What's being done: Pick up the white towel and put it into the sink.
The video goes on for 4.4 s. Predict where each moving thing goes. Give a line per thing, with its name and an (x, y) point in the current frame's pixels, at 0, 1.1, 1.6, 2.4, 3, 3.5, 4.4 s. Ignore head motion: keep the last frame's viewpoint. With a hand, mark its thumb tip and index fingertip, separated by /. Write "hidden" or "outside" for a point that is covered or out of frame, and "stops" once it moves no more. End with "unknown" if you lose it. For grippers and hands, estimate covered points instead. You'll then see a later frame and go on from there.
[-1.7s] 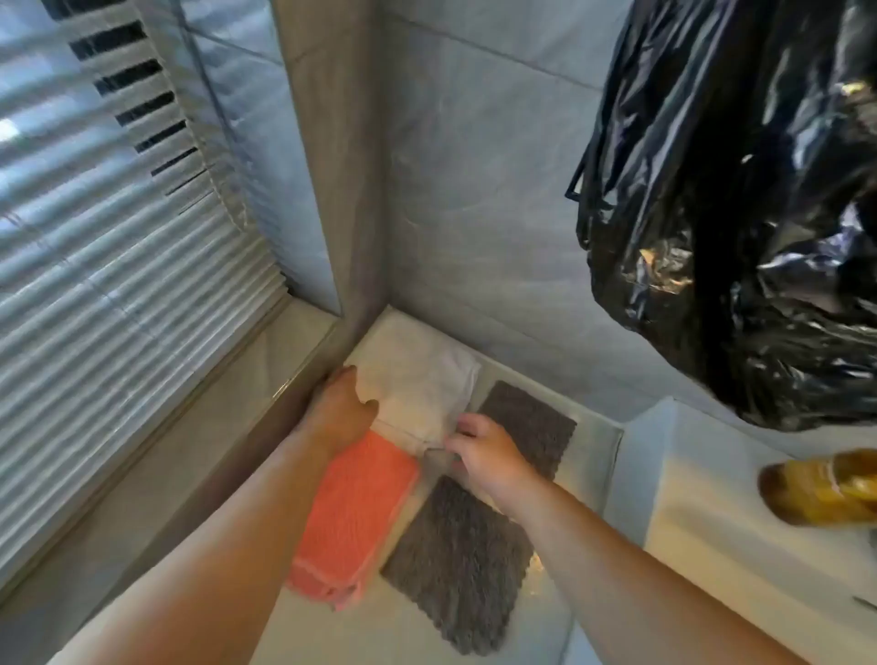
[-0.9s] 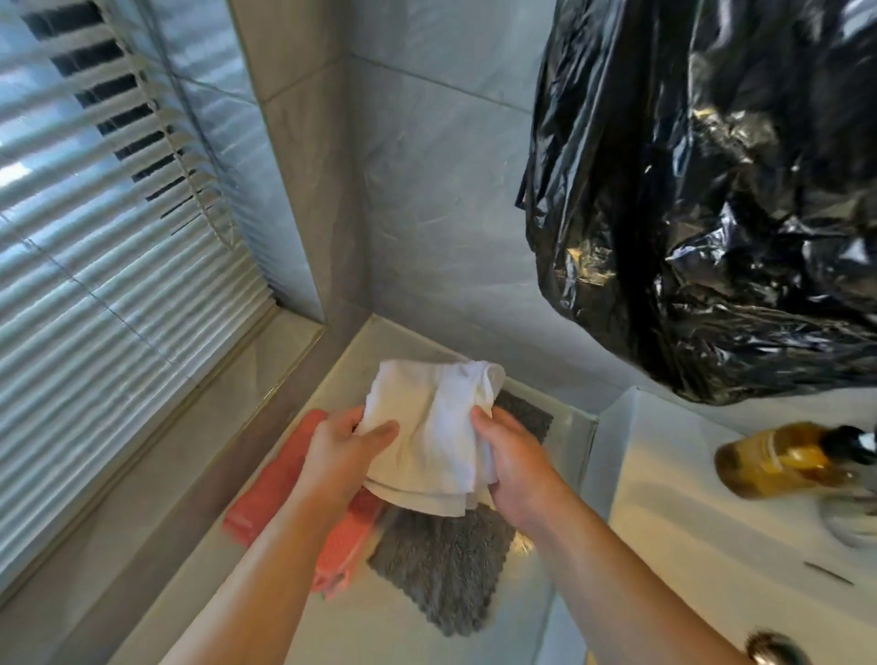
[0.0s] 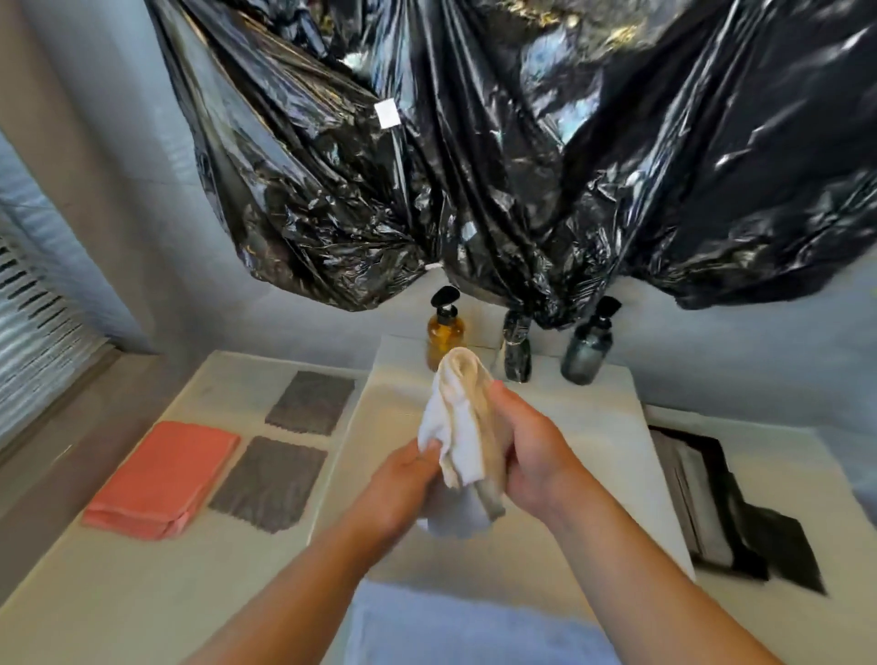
white towel: (462, 441) (516, 463) (514, 417) (541, 488) (483, 443) (504, 505) (490, 508)
left hand: (438, 439)/(461, 450) (501, 365)/(512, 393) (574, 258)/(562, 288) (566, 460)/(565, 445) (490, 372)/(508, 364) (431, 462)/(411, 468) (462, 496)/(432, 438)
right hand: (484, 384)/(457, 392) (569, 400)/(581, 415) (572, 416)/(564, 404) (583, 386)/(611, 399) (552, 447)/(585, 468) (598, 457)/(612, 467) (539, 516)/(551, 462)

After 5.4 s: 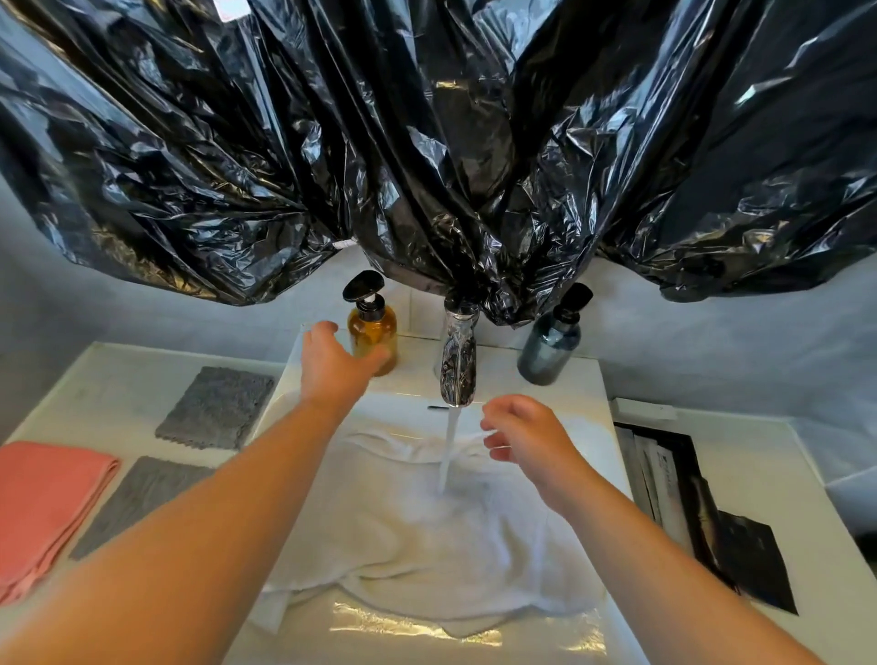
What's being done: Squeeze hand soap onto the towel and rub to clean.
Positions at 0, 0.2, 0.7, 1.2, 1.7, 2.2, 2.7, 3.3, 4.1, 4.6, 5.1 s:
white towel: (438, 528) (438, 528) (438, 528) (438, 528) (438, 528) (438, 528) (438, 528) (438, 528) (441, 526) (416, 528) (432, 535)
amber soap pump bottle: (373, 330) (372, 327) (463, 552) (400, 568) (371, 556) (455, 573) (602, 598) (600, 601) (371, 331) stops
left hand: (386, 351)/(335, 326) (397, 351)/(366, 322) (498, 582)/(486, 531) (427, 585)/(424, 542) (397, 571)/(400, 537) (469, 592)/(464, 562) (598, 600)/(589, 580) (612, 611)/(588, 574) (402, 359)/(362, 329) (327, 447)/(322, 435) (411, 464)/(406, 474)
right hand: (489, 413)/(482, 417) (489, 436)/(481, 437) (454, 442)/(442, 416) (365, 492)/(356, 431) (343, 487)/(324, 456) (433, 492)/(433, 440) (581, 507)/(586, 472) (583, 507)/(595, 465) (577, 500)/(573, 487) (508, 491)/(514, 514) (496, 541)/(511, 533)

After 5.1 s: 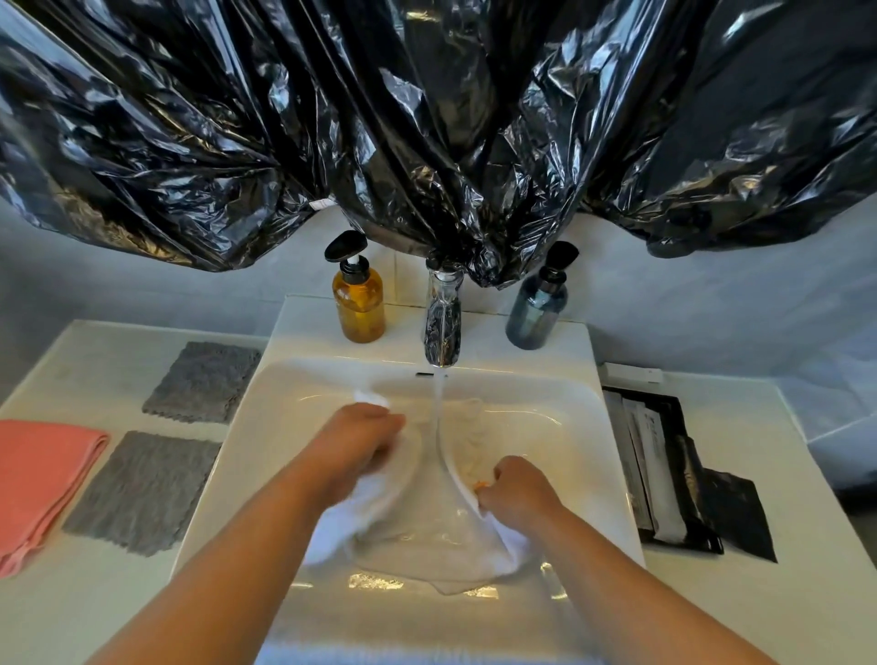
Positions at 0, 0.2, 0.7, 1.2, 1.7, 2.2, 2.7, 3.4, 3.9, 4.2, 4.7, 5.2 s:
white towel: (422, 496) (423, 492) (416, 490) (418, 479) (462, 493) (466, 481) (440, 499) (456, 472) (468, 451) (454, 451) (445, 469) (439, 449)
left hand: (398, 427)/(393, 436) (363, 435)/(361, 414) (401, 476)/(396, 480) (408, 439)/(400, 394) (443, 427)/(418, 425) (422, 406)/(423, 434) (428, 447)/(425, 448) (437, 425)/(437, 432) (386, 408)/(442, 411) (419, 383)/(417, 401) (418, 404)/(425, 423) (425, 388)/(441, 404)
right hand: (485, 500)/(499, 493) (495, 494)/(510, 510) (445, 459)/(446, 432) (437, 511)/(427, 455) (479, 455)/(510, 434) (486, 442)/(473, 419) (443, 406)/(443, 419) (457, 377)/(454, 403) (493, 376)/(489, 386) (463, 393)/(446, 414) (467, 379)/(445, 411) (458, 371)/(446, 417)

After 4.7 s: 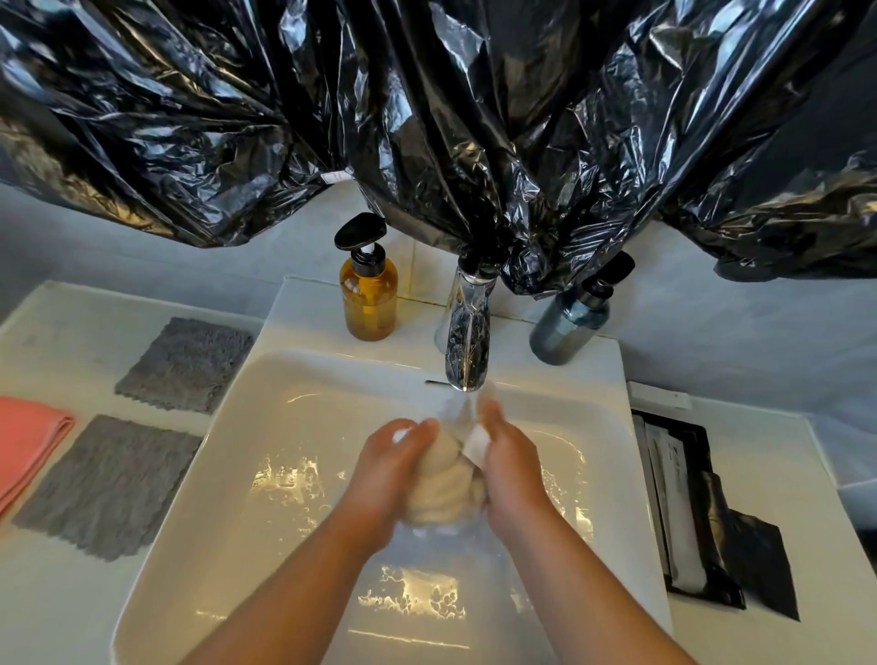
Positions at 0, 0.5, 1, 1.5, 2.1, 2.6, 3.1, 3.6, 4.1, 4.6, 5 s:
white towel: (443, 477) (439, 456) (443, 465) (437, 458) (419, 448) (463, 452) (458, 470) (433, 472) (414, 482) (429, 510) (434, 505)
left hand: (430, 425)/(435, 445) (438, 404)/(455, 423) (431, 375)/(451, 403) (399, 372)/(428, 397) (374, 368)/(369, 402) (468, 520)/(450, 432) (375, 437)/(381, 429) (436, 528)/(442, 464) (400, 450)/(398, 434) (431, 400)/(438, 430) (442, 401)/(440, 431)
right hand: (485, 396)/(457, 429) (478, 389)/(459, 440) (474, 439)/(457, 466) (466, 415)/(449, 453) (481, 385)/(472, 412) (502, 451)/(496, 435) (565, 469)/(563, 471) (452, 451)/(439, 437) (499, 477)/(484, 428) (469, 394)/(453, 415) (449, 413)/(450, 425)

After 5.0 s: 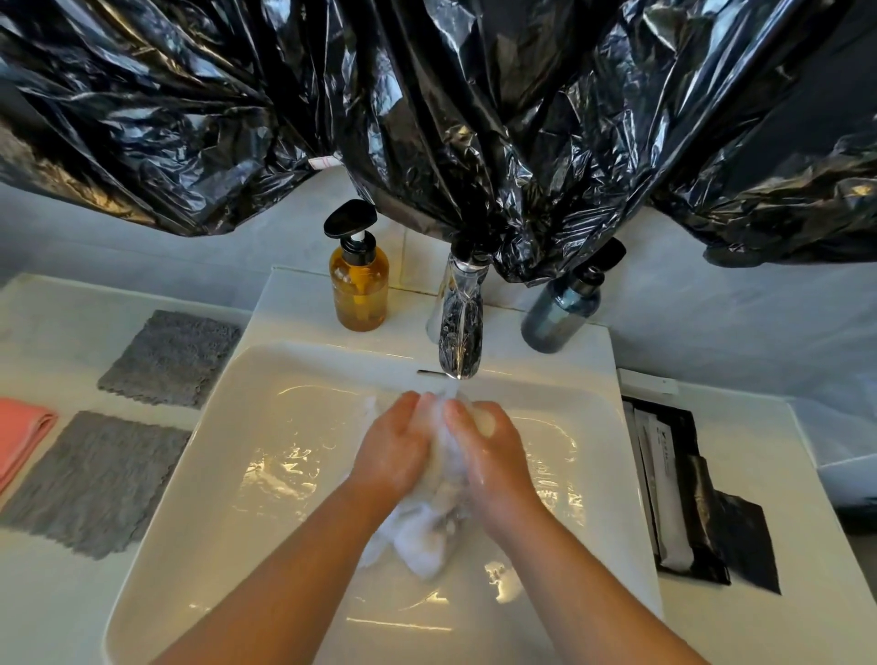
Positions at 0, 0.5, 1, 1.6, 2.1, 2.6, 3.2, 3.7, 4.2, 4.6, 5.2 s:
white towel: (429, 494) (407, 447) (450, 446) (425, 482) (428, 453) (416, 444) (426, 442) (405, 458) (420, 429) (416, 428) (404, 418)
left hand: (435, 390)/(434, 421) (347, 441)/(351, 407) (439, 393)/(453, 422) (428, 382)/(435, 421) (434, 456)/(423, 439) (431, 444)/(421, 407) (424, 384)/(421, 412) (435, 378)/(433, 405) (443, 386)/(453, 392) (439, 386)/(456, 392) (410, 353)/(432, 367)
right hand: (443, 402)/(444, 414) (477, 422)/(459, 400) (488, 429)/(476, 402) (449, 371)/(445, 403) (477, 387)/(438, 400) (451, 408)/(443, 402) (461, 374)/(452, 393) (451, 389)/(445, 390) (447, 406)/(441, 379) (475, 381)/(464, 371) (469, 376)/(441, 369)

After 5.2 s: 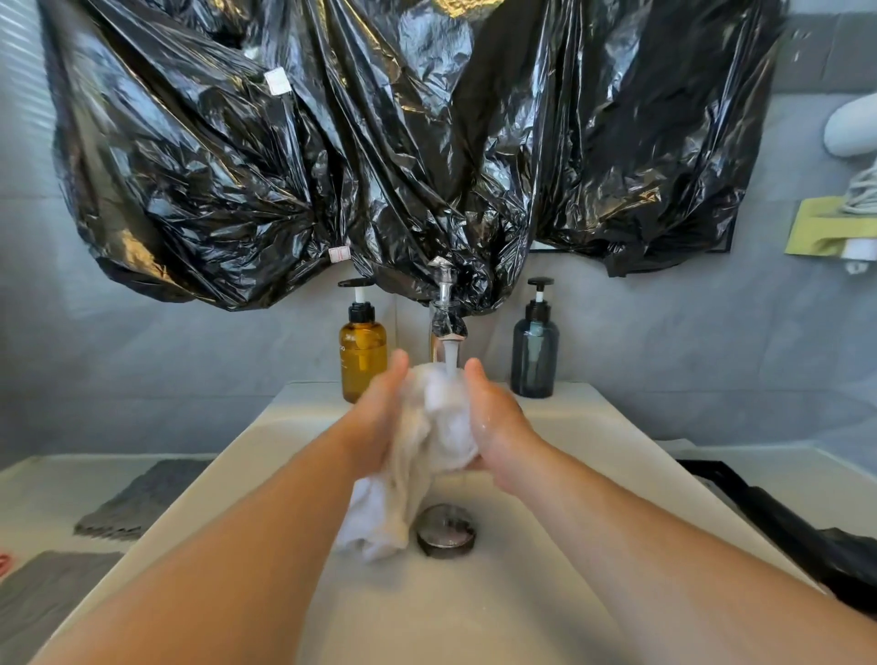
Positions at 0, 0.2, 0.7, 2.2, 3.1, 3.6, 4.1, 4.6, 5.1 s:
white towel: (415, 446) (423, 459) (413, 445) (422, 464) (425, 447) (456, 461) (416, 450) (432, 467) (448, 462)
left hand: (410, 355)/(433, 390) (437, 375)/(453, 396) (430, 403)/(440, 429) (444, 399)/(451, 418) (379, 383)/(385, 348) (454, 380)/(485, 402) (350, 336)/(373, 349) (437, 369)/(456, 388) (442, 355)/(453, 372)
right hand: (464, 360)/(442, 393) (458, 378)/(447, 400) (501, 359)/(498, 359) (481, 372)/(470, 384) (456, 461)/(460, 458) (486, 349)/(460, 370) (432, 399)/(429, 430) (468, 366)/(456, 379) (468, 341)/(458, 364)

